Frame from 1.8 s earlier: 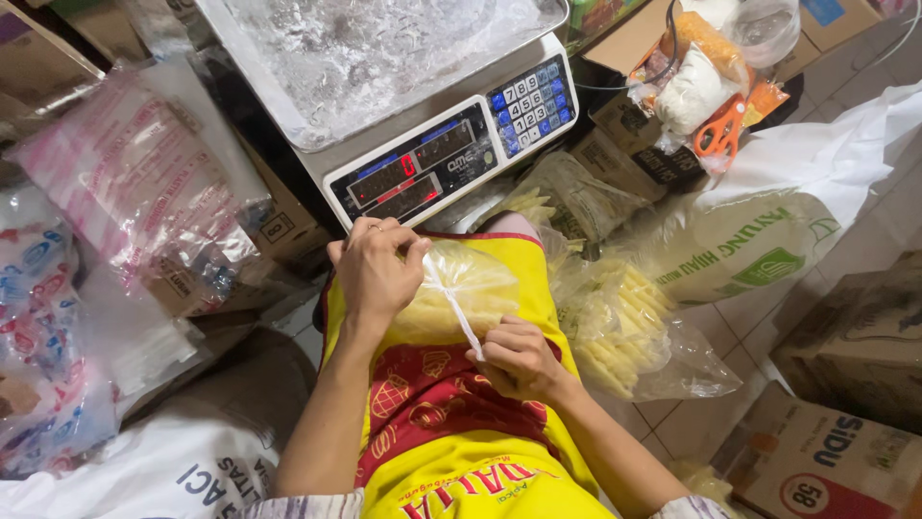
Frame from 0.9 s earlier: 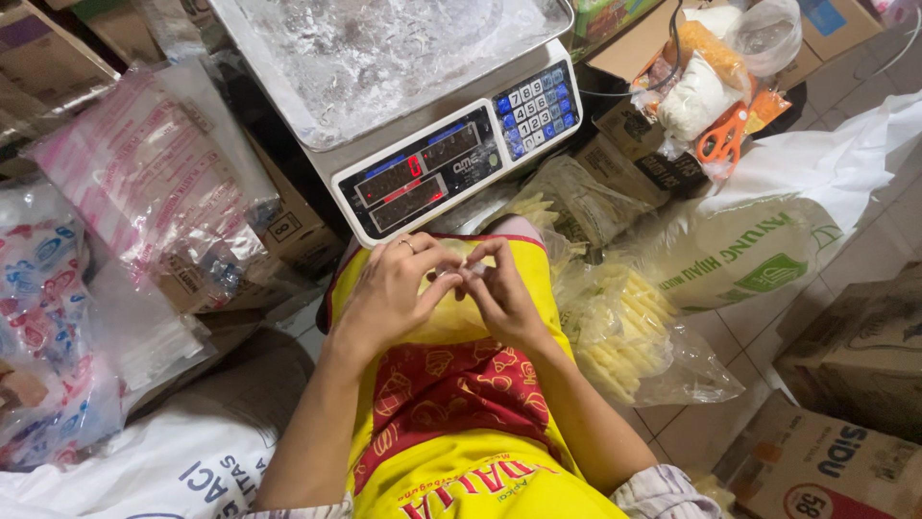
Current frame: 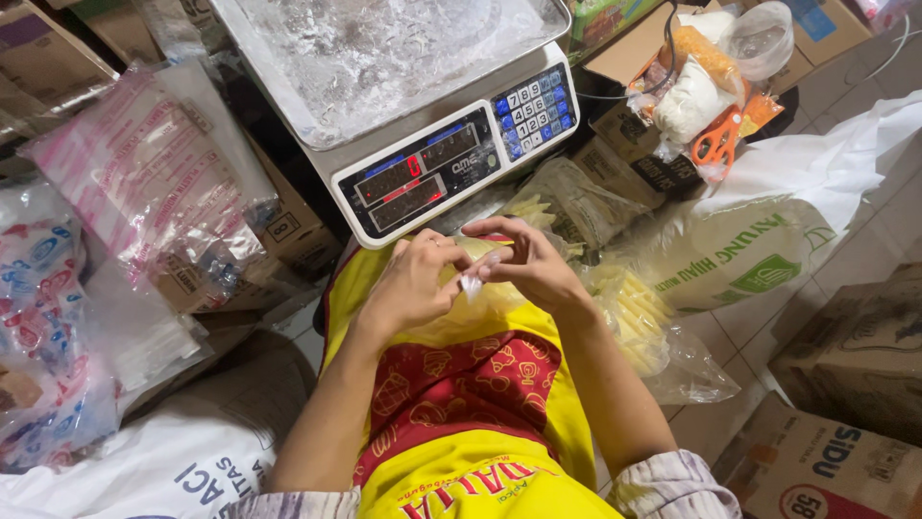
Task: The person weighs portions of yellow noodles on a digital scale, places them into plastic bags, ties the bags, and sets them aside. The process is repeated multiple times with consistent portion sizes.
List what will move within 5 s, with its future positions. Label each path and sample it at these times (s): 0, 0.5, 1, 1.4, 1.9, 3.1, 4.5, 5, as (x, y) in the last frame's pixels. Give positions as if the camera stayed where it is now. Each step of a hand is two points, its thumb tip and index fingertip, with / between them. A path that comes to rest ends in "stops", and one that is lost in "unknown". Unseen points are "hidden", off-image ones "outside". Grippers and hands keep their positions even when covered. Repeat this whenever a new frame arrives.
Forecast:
small bag of yellow noodles: (461, 296) (460, 299) (450, 287) (449, 290) (447, 295) (466, 277) (478, 280) (628, 323)
left hand: (465, 281)/(465, 269) (450, 269)/(458, 260) (453, 254)/(456, 243) (449, 264)/(456, 257) (456, 287)/(449, 270) (464, 286)/(456, 273) (486, 272)/(474, 258) (626, 287)/(623, 282)
right hand: (483, 273)/(471, 231) (470, 261)/(469, 239) (467, 254)/(473, 247) (468, 266)/(468, 255) (466, 282)/(469, 269) (478, 280)/(476, 273) (495, 274)/(506, 280) (640, 311)/(638, 325)

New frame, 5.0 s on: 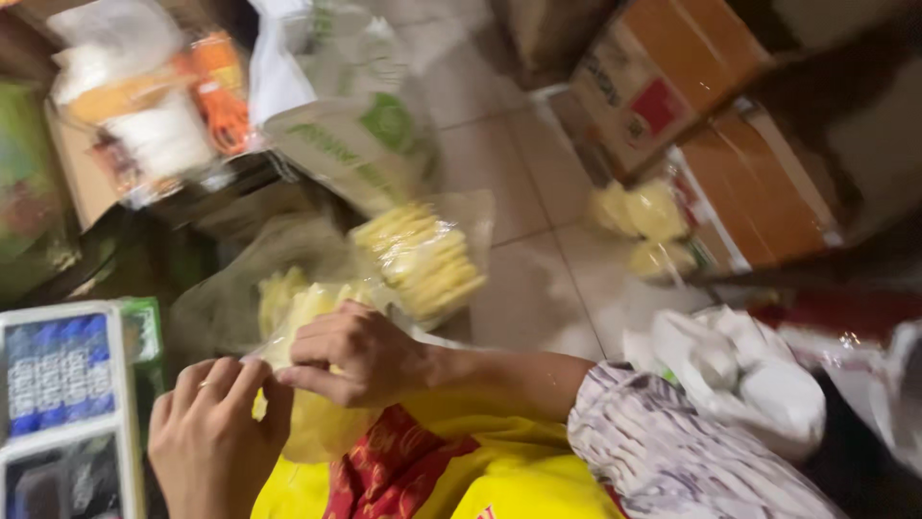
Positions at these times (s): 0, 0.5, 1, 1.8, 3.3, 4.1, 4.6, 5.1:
small bag of yellow noodles: (320, 368) (444, 267) (527, 260) (580, 258) stops
left hand: (270, 371)/(261, 377) (451, 239)/(449, 229) (491, 285)/(496, 269) (435, 335)/(433, 312) (261, 339)/(249, 345) (256, 353)/(250, 340) stops
right hand: (288, 385)/(314, 374) (456, 243)/(469, 249) (550, 238)/(549, 244) (542, 264)/(544, 257) (297, 301)/(286, 292) (304, 299)/(299, 289) (315, 325)/(309, 333) (307, 332)/(281, 335)

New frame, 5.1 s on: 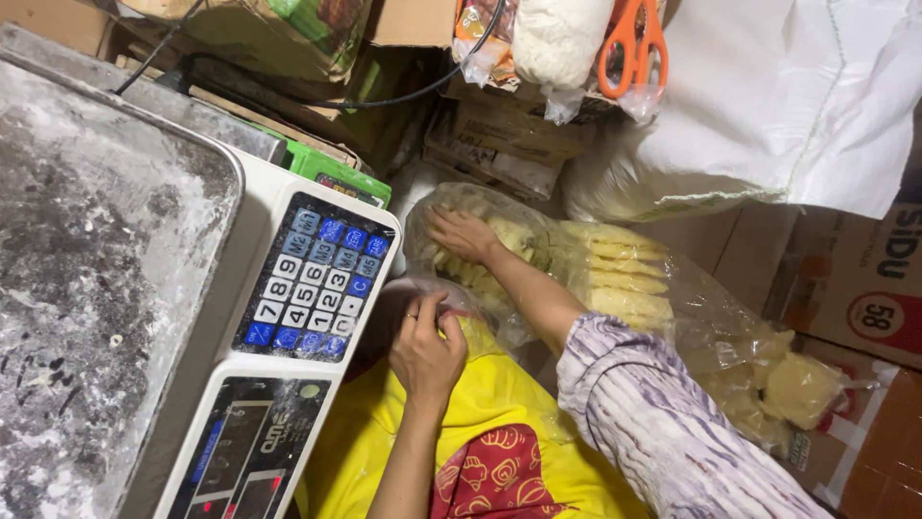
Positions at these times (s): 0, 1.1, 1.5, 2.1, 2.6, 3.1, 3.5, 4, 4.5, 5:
stack of yellow noodle blocks: (468, 245) (473, 235) (504, 296) outside outside outside outside stops
left hand: (441, 313)/(443, 293) (448, 311)/(438, 281) (462, 350)/(404, 302) outside outside outside outside outside outside outside
right hand: (447, 243)/(424, 228) (492, 273)/(478, 206) (525, 344)/(546, 245) outside/(55, 502) outside outside (106, 504)/(100, 419) (295, 467)/(276, 440) outside outside

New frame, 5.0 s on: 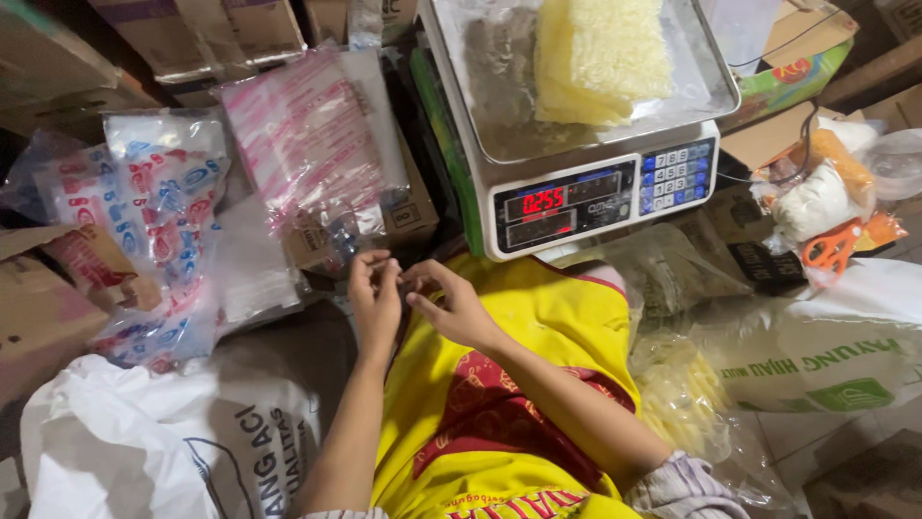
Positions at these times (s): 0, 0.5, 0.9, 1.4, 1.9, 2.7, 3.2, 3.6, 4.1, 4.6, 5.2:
clear plastic bag: hidden hidden hidden (383, 214) (380, 240) (375, 216) (392, 246) (451, 288) (485, 346) (541, 326) (556, 337)
pink-printed pack of plastic bags: (310, 147) (310, 147) (310, 147) (310, 147) (310, 147) (310, 147) (310, 147) (318, 138) (295, 134) stops
left hand: (393, 263)/(388, 258) (374, 268)/(366, 259) (371, 258)/(341, 249) (348, 203)/(345, 157) (327, 185)/(335, 146) (333, 177)/(336, 143) (341, 191)/(347, 153) (334, 173)/(342, 139) (324, 168)/(309, 119) (549, 358)/(544, 301) (555, 352)/(550, 348)
right hand: (415, 297)/(412, 280) (394, 277)/(402, 257) (383, 228)/(394, 220) (399, 232)/(396, 235) (404, 272)/(408, 284) (381, 231)/(374, 235) (405, 275)/(402, 287) (478, 341)/(470, 346) (551, 407)/(544, 417) (596, 344)/(584, 346) (632, 339)/(593, 327)

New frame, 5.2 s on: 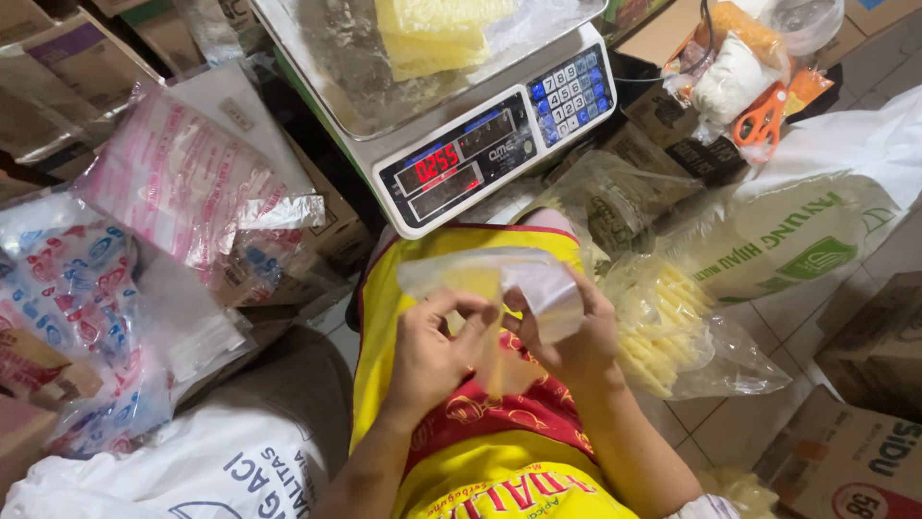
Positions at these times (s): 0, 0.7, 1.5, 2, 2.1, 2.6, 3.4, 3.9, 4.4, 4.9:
clear plastic bag: (490, 296) (477, 300) (519, 289) (385, 302) (306, 303) (308, 342) (263, 333) (259, 333) (262, 359) (442, 297)
clear plastic bag: hidden hidden (561, 258) (532, 281) (566, 274) (384, 227) (173, 146) (199, 164) stops
left hand: (490, 311)/(485, 309) (477, 319)/(465, 323) (464, 322)/(441, 276) (261, 318)/(281, 301) (184, 329)/(203, 323) (268, 340)/(266, 313) (223, 349)/(208, 351) (189, 353)/(182, 341) (176, 382)/(147, 344) (376, 352)/(371, 332)
right hand: (564, 271)/(526, 272) (514, 312)/(507, 292) (588, 271)/(593, 258) (576, 260)/(577, 259) (601, 249)/(599, 248) (400, 267)/(384, 264) (206, 188)/(162, 186) (213, 284)/(150, 219) (383, 288)/(371, 256) (500, 233)/(482, 238)

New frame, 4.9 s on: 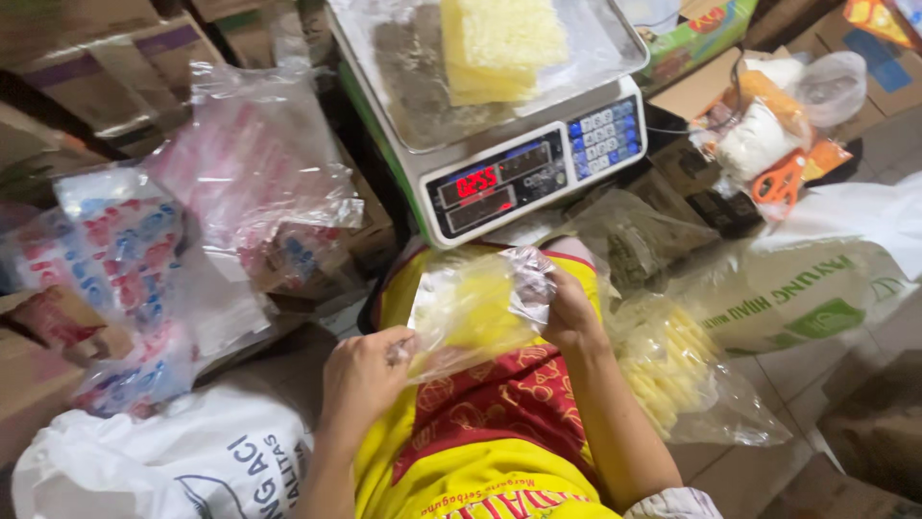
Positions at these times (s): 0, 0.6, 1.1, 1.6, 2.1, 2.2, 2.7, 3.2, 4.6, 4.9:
stack of yellow noodle blocks: (501, 40) (501, 40) (501, 40) (501, 40) (501, 40) (501, 40) (516, 34) (498, 19) (477, 306) (470, 309)
clear plastic bag: (478, 306) (495, 305) (504, 294) (498, 290) (497, 286) (502, 302) (497, 307) (495, 307) (469, 302) (465, 306)
left hand: (412, 347)/(410, 328) (414, 305)/(431, 290) (436, 315)/(396, 263) (417, 318)/(448, 292) (412, 317)/(440, 289) (412, 321)/(439, 296) (410, 318)/(439, 299) (409, 319)/(437, 306) (417, 307)/(444, 263) (414, 304)/(441, 264)
right hand: (539, 254)/(520, 256) (581, 289)/(577, 275) (621, 288)/(611, 264) (543, 303)/(567, 252) (581, 106)/(598, 72) (576, 32)/(597, 17) (523, 13)/(534, 41) (508, 8)/(518, 25) (507, 344)/(509, 270) (498, 354)/(487, 270)

